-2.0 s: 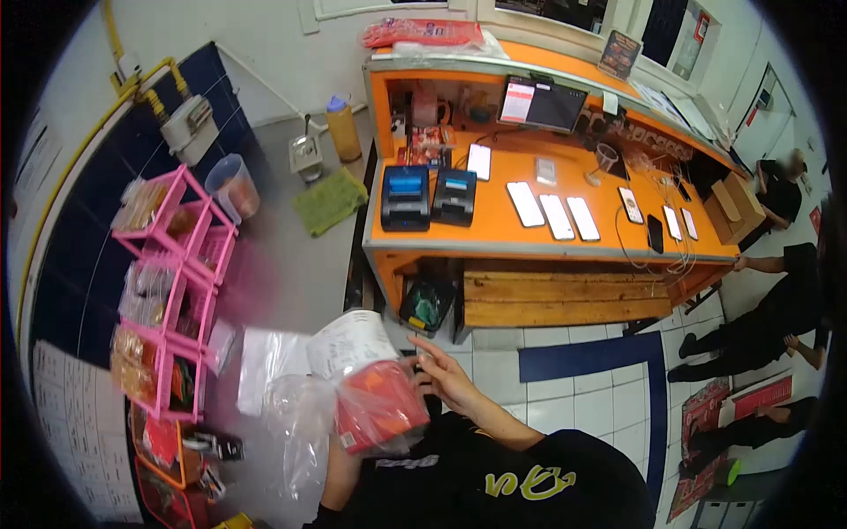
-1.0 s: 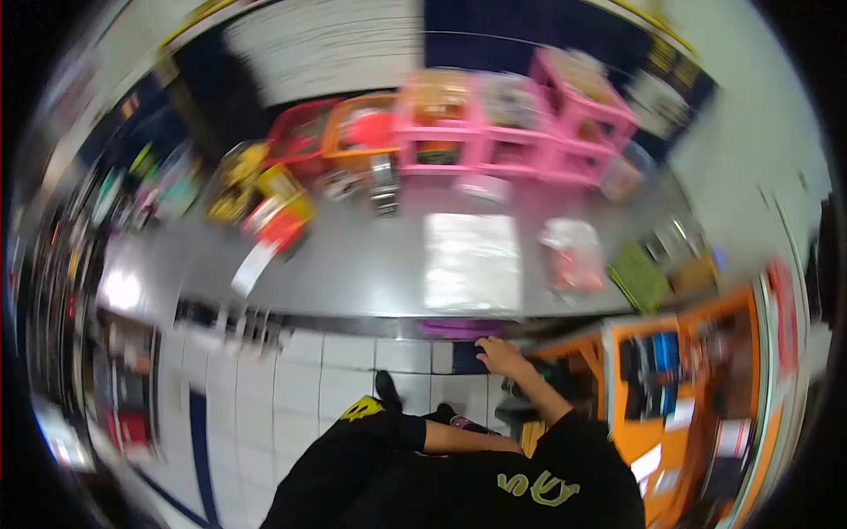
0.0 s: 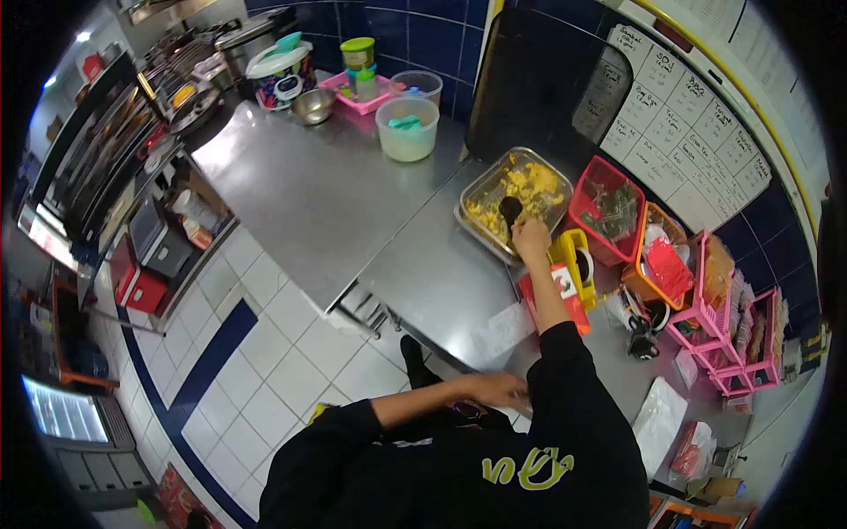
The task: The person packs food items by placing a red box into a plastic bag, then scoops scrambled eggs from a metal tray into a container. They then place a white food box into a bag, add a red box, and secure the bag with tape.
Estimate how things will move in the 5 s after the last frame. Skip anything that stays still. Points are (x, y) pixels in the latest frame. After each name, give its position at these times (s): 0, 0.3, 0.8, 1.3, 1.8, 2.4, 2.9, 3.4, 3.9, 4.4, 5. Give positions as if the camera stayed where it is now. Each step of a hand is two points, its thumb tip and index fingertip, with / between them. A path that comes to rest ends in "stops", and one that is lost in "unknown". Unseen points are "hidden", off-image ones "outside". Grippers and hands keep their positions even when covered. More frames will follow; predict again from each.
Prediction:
metal mesh tray with egg scraps: (516, 201) (516, 201) (510, 209) (492, 206) (395, 226) (324, 236) (233, 216) (196, 173) (173, 116) (179, 82) (186, 77)
black measuring scoop: (511, 212) (513, 198) (541, 173) (522, 165) (425, 177) (301, 230) (225, 198) (183, 162) (153, 116) (159, 87) (186, 65)
left hand: (522, 405)/(530, 401) (471, 240)/(454, 238) (478, 241)/(469, 236) (456, 239)/(449, 232) (344, 264)/(340, 253) (286, 280)/(282, 272) (216, 261)/(213, 258) (177, 204)/(175, 203) (154, 143)/(153, 141) (161, 103)/(162, 101) (169, 94)/(169, 95)
right hand: (514, 226)/(521, 226) (514, 222)/(520, 220) (537, 201)/(540, 196) (530, 200)/(528, 190) (443, 215)/(440, 199) (330, 252)/(330, 246) (247, 214)/(245, 211) (198, 176)/(198, 175) (170, 119)/(168, 117) (171, 92)/(168, 91) (195, 72)/(194, 71)

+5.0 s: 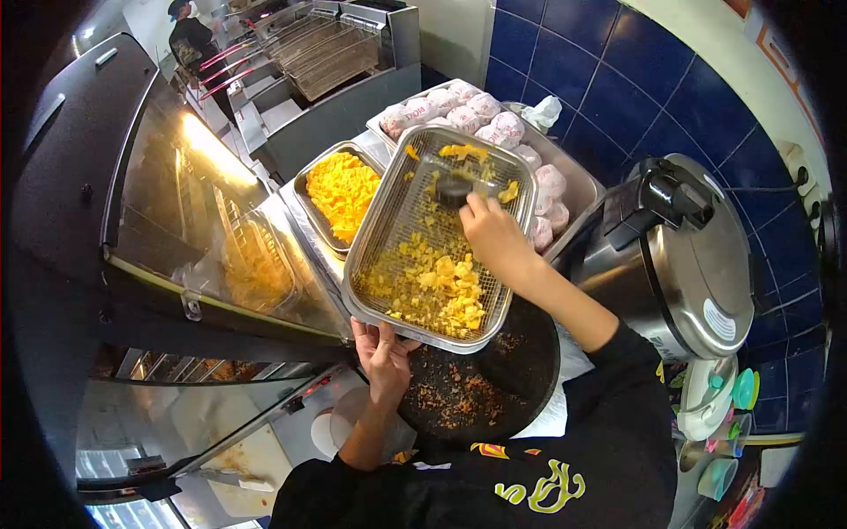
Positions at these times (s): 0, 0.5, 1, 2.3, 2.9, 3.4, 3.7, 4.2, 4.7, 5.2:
metal mesh tray with egg scraps: (441, 237) (444, 237) (445, 232) (438, 231) (437, 227) (439, 230) (434, 224) (429, 224) (415, 222) (410, 230)
black measuring scoop: (454, 193) (443, 191) (466, 169) (438, 155) (474, 225) (473, 245) (480, 206) (419, 247) (445, 281) (440, 287)
left hand: (385, 322)/(371, 301) (389, 319)/(377, 300) (388, 321)/(373, 301) (392, 318)/(373, 297) (390, 316)/(371, 297) (397, 316)/(377, 296) (390, 315)/(369, 295) (383, 307)/(364, 290) (382, 292)/(369, 284) (365, 293)/(359, 284)
right hand: (477, 229)/(473, 218) (478, 226)/(469, 216) (488, 198)/(487, 191) (458, 200)/(453, 182) (490, 256)/(492, 250) (488, 273)/(489, 269) (494, 251)/(494, 242) (464, 270)/(451, 255) (497, 306)/(478, 291) (500, 288)/(473, 285)

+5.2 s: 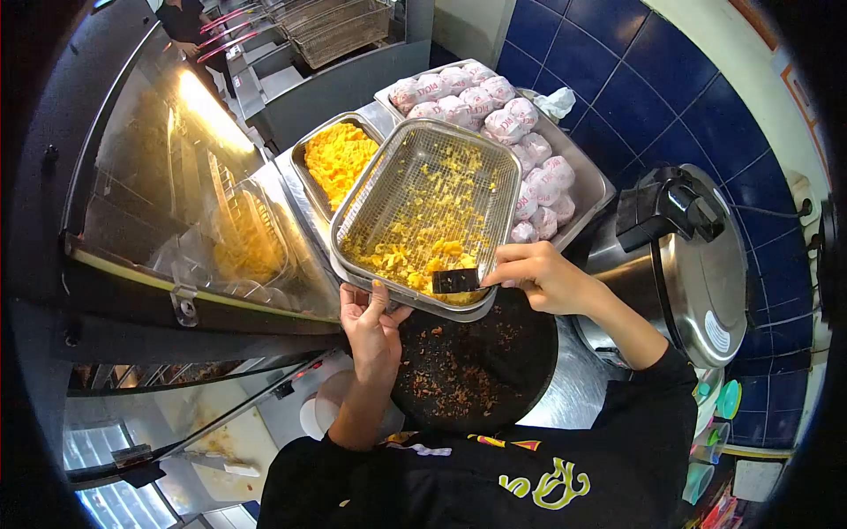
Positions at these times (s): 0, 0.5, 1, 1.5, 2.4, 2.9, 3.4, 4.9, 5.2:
metal mesh tray with egg scraps: (427, 217) (449, 254) (471, 309) (466, 313) (474, 291) (477, 287) (481, 288) (484, 301) (488, 298)
black measuring scoop: (457, 280) (470, 308) (436, 212) (346, 177) (454, 351) (486, 351) (505, 289) (516, 290) (494, 367)
left hand: (375, 282)/(368, 271) (385, 312)/(377, 296) (400, 359)/(390, 328) (399, 367)/(391, 341) (396, 357)/(382, 325) (407, 336)/(398, 316) (411, 337)/(401, 316) (420, 352)/(409, 334) (418, 347)/(409, 333)
right hand: (518, 286)/(492, 281) (511, 296)/(497, 298) (480, 204)/(462, 205) (362, 190)/(365, 186) (501, 376)/(493, 360) (531, 352)/(515, 351) (551, 305)/(533, 295) (560, 319)/(540, 303) (555, 390)/(528, 376)

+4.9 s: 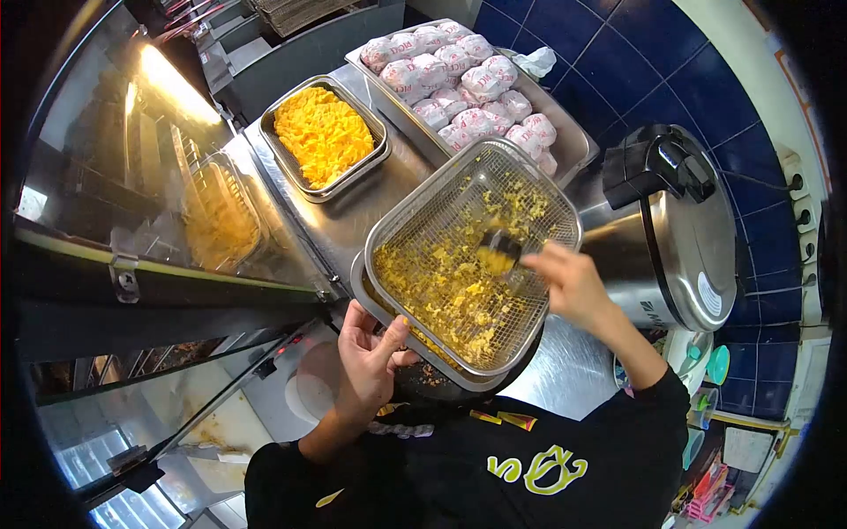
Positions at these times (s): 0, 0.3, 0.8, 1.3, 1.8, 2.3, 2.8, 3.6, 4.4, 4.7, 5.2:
metal mesh tray with egg scraps: (470, 259) (472, 256) (475, 263) (469, 276) (449, 286) (427, 330) (409, 341) (435, 298) (329, 145) (355, 171) (403, 165)
black measuring scoop: (502, 249) (483, 332) (489, 323) (389, 122) (308, 148) (324, 160) (324, 160) (441, 62) outside outside outside
metal tray full of scrambled eggs: (323, 136) (323, 136) (323, 136) (323, 136) (323, 136) (323, 136) (320, 134) (424, 26) (701, 490) outside outside
left hand: (403, 318)/(390, 299) (400, 313)/(390, 298) (407, 317)/(396, 297) (402, 334)/(390, 312) (383, 343)/(372, 316) (363, 389)/(346, 361) (358, 410)/(338, 385) (353, 379)/(343, 353) (332, 212)/(324, 218) (386, 249)/(384, 243) (645, 443)/(654, 427)
right hand: (550, 278)/(529, 262) (549, 354)/(521, 340) (534, 318)/(518, 315) (423, 132)/(410, 129) (324, 158)/(325, 154) (366, 149)/(386, 164) (354, 153)/(358, 152) (541, 78)/(524, 75) outside outside outside

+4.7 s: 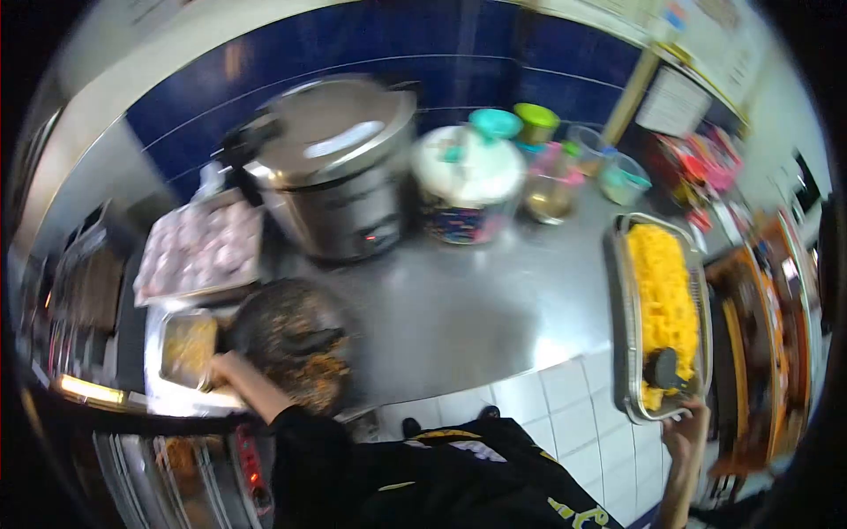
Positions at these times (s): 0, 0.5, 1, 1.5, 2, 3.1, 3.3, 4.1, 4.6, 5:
metal mesh tray with egg scraps: (188, 349) (200, 320) (200, 320) (200, 320) (200, 320) (200, 320) (200, 320) (200, 320) hidden hidden
black measuring scoop: (663, 369) (663, 398) (710, 337) (697, 272) (667, 222) (654, 198) (654, 198) hidden hidden hidden
metal tray full of scrambled eggs: (662, 315) (677, 362) (716, 304) (694, 248) (663, 203) (649, 186) (649, 186) (649, 186) hidden hidden
black mesh food cover: hidden (632, 167) (632, 167) (639, 152) (641, 116) (663, 176) (648, 188) (668, 218) stops
clear plastic bowl: (298, 468) (298, 468) (298, 468) (298, 468) (298, 468) (298, 468) (298, 468) (298, 468) (298, 468) (447, 400)
left hand: (227, 365)/(226, 364) (511, 238)/(504, 222) (658, 180)/(640, 179) (654, 191)/(648, 179) (638, 165)/(635, 161) (664, 243)/(661, 234) (664, 298)/(661, 292) (613, 422)/(610, 423) (600, 442)/(598, 443) (607, 470)/(606, 470)
right hand: (682, 406)/(681, 392) (678, 421)/(673, 414) (724, 349)/(718, 346) (712, 276)/(706, 276) (683, 222)/(676, 224) (693, 196)/(690, 194) (673, 216)/(668, 217) (613, 371)/(610, 374) (495, 410)/(481, 402) (462, 407)/(462, 403)

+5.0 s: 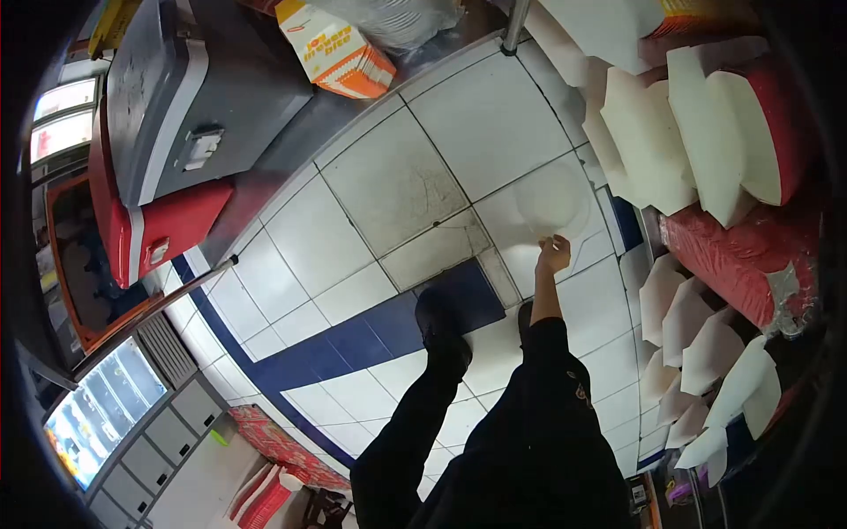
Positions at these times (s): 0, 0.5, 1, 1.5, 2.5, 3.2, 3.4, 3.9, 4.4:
clear plastic bowl: (553, 201) outside hidden hidden hidden hidden hidden hidden hidden
small dark green food box: hidden hidden hidden hidden hidden hidden hidden outside (129, 313)
open red food box with white inside: hidden hidden hidden hidden hidden hidden hidden (200, 504) (150, 277)
left hand: (460, 524)/(458, 519) (456, 490)/(455, 476) unknown

